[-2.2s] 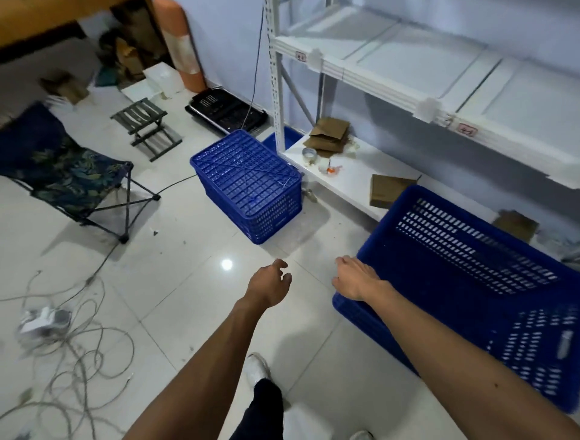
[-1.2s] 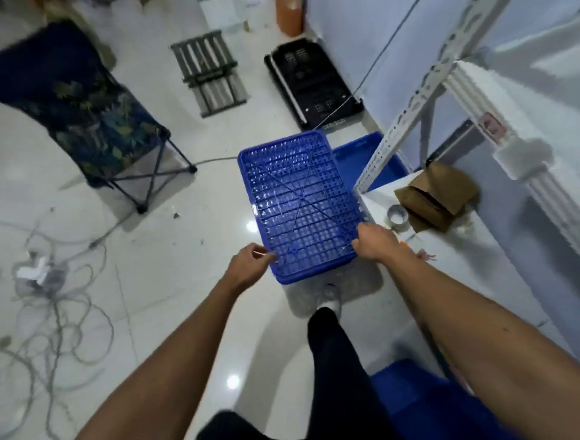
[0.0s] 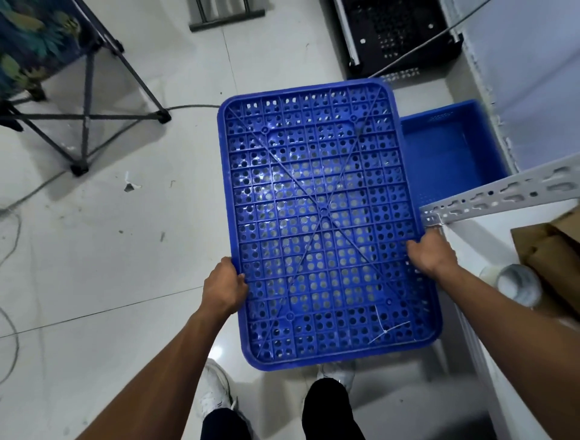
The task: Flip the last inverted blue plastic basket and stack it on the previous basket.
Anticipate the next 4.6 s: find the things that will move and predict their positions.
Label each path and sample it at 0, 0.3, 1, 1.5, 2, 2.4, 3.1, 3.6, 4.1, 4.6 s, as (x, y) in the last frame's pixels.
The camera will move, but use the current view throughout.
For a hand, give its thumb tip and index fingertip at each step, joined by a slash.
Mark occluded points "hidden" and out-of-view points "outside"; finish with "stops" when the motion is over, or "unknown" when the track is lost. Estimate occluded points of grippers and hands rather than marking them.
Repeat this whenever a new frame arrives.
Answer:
blue perforated plastic basket: (326, 222) (306, 230) (270, 222) (239, 228) (230, 234) (238, 237) (260, 251) (252, 251) (224, 259) (227, 247)
left hand: (243, 273)/(235, 263) (221, 287)/(211, 276) (192, 299)/(193, 301) (173, 271)/(180, 248) (143, 302)/(123, 274) (136, 304)/(118, 295) (156, 321)/(161, 317) (187, 314)/(172, 295) (187, 312)/(165, 294) (107, 284)/(94, 277)
right hand: (408, 242)/(418, 241) (389, 240)/(402, 243) (323, 218)/(349, 238) (176, 253)/(207, 264) (289, 231)/(315, 210) (285, 212)/(300, 238) (287, 228)/(325, 259) (253, 255)/(282, 286) (150, 282)/(186, 316) (314, 269)/(326, 250)

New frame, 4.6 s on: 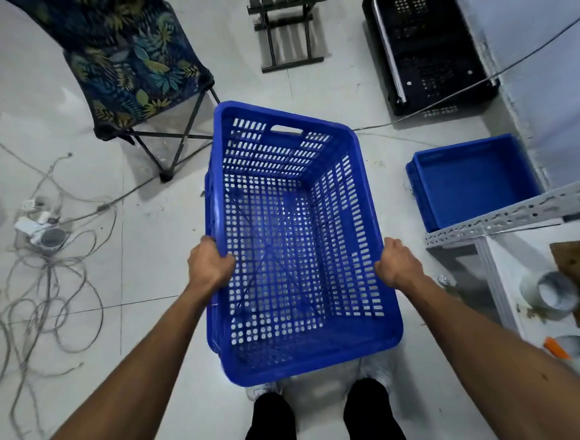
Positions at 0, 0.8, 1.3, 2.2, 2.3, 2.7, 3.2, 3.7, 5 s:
blue perforated plastic basket: (297, 243) (283, 239) (300, 247) (321, 254) (319, 257) (320, 296) outside hidden hidden
left hand: (228, 254)/(216, 249) (211, 255)/(205, 253) (236, 272)/(229, 273) (249, 273)/(242, 273) (248, 274)/(242, 272) (233, 303)/(231, 298) outside unknown
right hand: (376, 261)/(385, 247) (350, 235)/(359, 242) (367, 224)/(377, 230) (394, 230)/(399, 221) (394, 229)/(400, 222) (430, 257)/(443, 264) outside unknown

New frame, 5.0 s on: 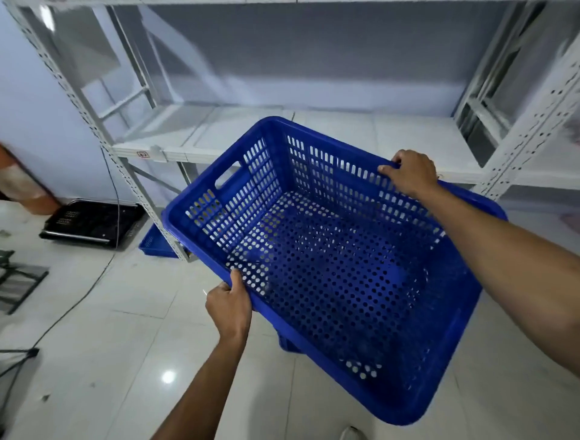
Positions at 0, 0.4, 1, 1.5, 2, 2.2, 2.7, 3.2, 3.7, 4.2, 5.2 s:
blue perforated plastic basket: (333, 259) (373, 262) (372, 238) (377, 240) (383, 233) (378, 239) (371, 247) (367, 247) (372, 241) (374, 237) (380, 231)
left hand: (233, 270)/(237, 299) (301, 287)/(315, 311) (346, 278)/(356, 298) (350, 259)/(361, 276) (352, 253)/(364, 279) (354, 253)/(357, 284) (339, 252)/(315, 255) (301, 265)/(306, 256) (301, 260)/(303, 256) (308, 256)/(306, 255) (319, 262)/(308, 253)
right hand: (380, 165)/(393, 168) (397, 170)/(409, 169) (384, 163)/(391, 159) (389, 172)/(394, 168) (375, 198)/(373, 182) (371, 214)/(370, 200) (379, 274)/(391, 264) (417, 295)/(419, 275) (415, 290)/(422, 275) (421, 281)/(426, 277) (427, 279)/(437, 277)

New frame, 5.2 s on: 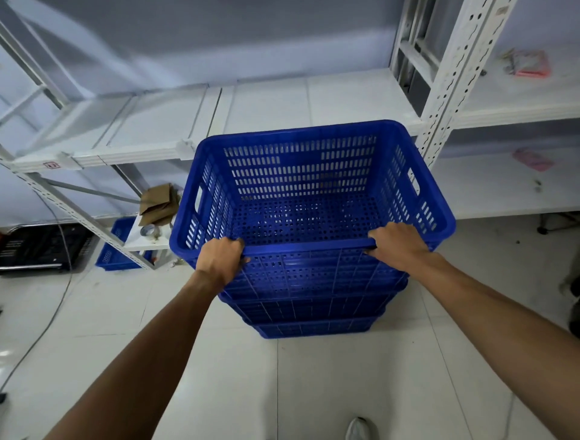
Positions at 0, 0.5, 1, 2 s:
blue perforated plastic basket: (308, 207) (308, 205) (295, 205) (287, 206)
left hand: (249, 253)/(236, 245) (247, 253)/(236, 245) (237, 255)/(225, 247) (239, 261)/(225, 240)
right hand: (363, 249)/(375, 245) (364, 248)/(376, 237) (351, 247)/(361, 240) (339, 247)/(351, 238)

